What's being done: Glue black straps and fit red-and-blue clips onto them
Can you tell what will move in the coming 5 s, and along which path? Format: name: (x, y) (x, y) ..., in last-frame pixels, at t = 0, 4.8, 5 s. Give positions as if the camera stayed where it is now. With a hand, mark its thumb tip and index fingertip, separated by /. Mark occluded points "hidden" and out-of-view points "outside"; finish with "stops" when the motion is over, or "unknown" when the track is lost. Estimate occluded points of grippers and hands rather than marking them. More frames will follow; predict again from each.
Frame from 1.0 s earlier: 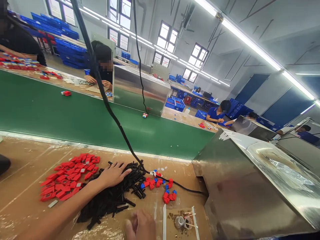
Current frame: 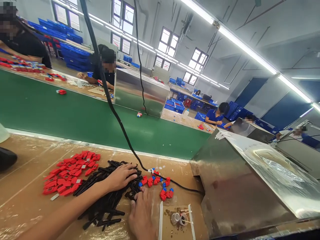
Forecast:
left hand: (135, 175)/(138, 173) outside/(170, 229) outside/(173, 231)
right hand: (135, 203)/(132, 198) (195, 219)/(191, 224) (197, 221)/(192, 225)

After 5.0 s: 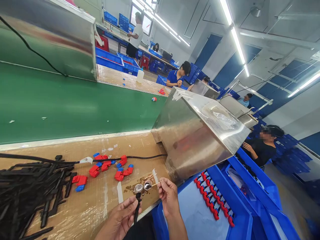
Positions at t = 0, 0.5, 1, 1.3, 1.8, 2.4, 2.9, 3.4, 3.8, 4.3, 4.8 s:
black plastic strap: (137, 207) (138, 208) (133, 215) (127, 221) (126, 229) (123, 230) (124, 233) (98, 232) (87, 227) (90, 221) (86, 221)
wooden glue stick: (154, 185) (148, 191) (142, 201) (141, 202) (138, 206) (152, 197) (150, 181) hidden hidden hidden hidden
left hand: (141, 204)/(137, 198) (147, 206)/(140, 198) (138, 207)/(138, 206) (131, 215)/(133, 211) (130, 222)/(133, 218) (129, 223)/(131, 214) (128, 226)/(128, 218) (101, 225)/(104, 215) (88, 220)/(94, 210) (91, 213)/(98, 206) (84, 214)/(93, 207)
right hand: (161, 179)/(158, 182) (156, 185)/(149, 191) (144, 202)/(138, 206) (148, 201)/(144, 205) (145, 197)/(143, 208) (160, 189)/(156, 194) (153, 181)/(152, 179) (136, 173)/(128, 171) (139, 171)/(128, 169) (129, 175)/(127, 168) unknown

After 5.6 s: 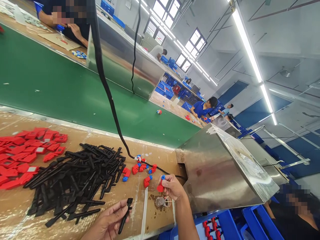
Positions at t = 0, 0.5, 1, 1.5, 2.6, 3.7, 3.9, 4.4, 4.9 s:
black plastic strap: (126, 215) (127, 222) outside (122, 239) (122, 227) (125, 220) (125, 219) (123, 224) (122, 226)
red-and-blue clip: (161, 185) (152, 208) outside (136, 237) (141, 212) (137, 209) (137, 209) (132, 215) (130, 217)
left hand: (128, 207)/(130, 202) (131, 216)/(131, 207) (125, 236)/(126, 223) (127, 231)/(126, 223) (127, 217)/(125, 214) (128, 219)/(125, 221) (130, 219)/(126, 222) (122, 228)/(125, 230) (124, 227)/(126, 229)
right hand: (159, 182)/(159, 188) (156, 208)/(146, 210) (140, 239)/(134, 219) (140, 234)/(136, 216) (145, 210)/(133, 217) (139, 210)/(134, 199) (137, 212)/(131, 205) (133, 219)/(127, 215) (130, 222)/(127, 217)

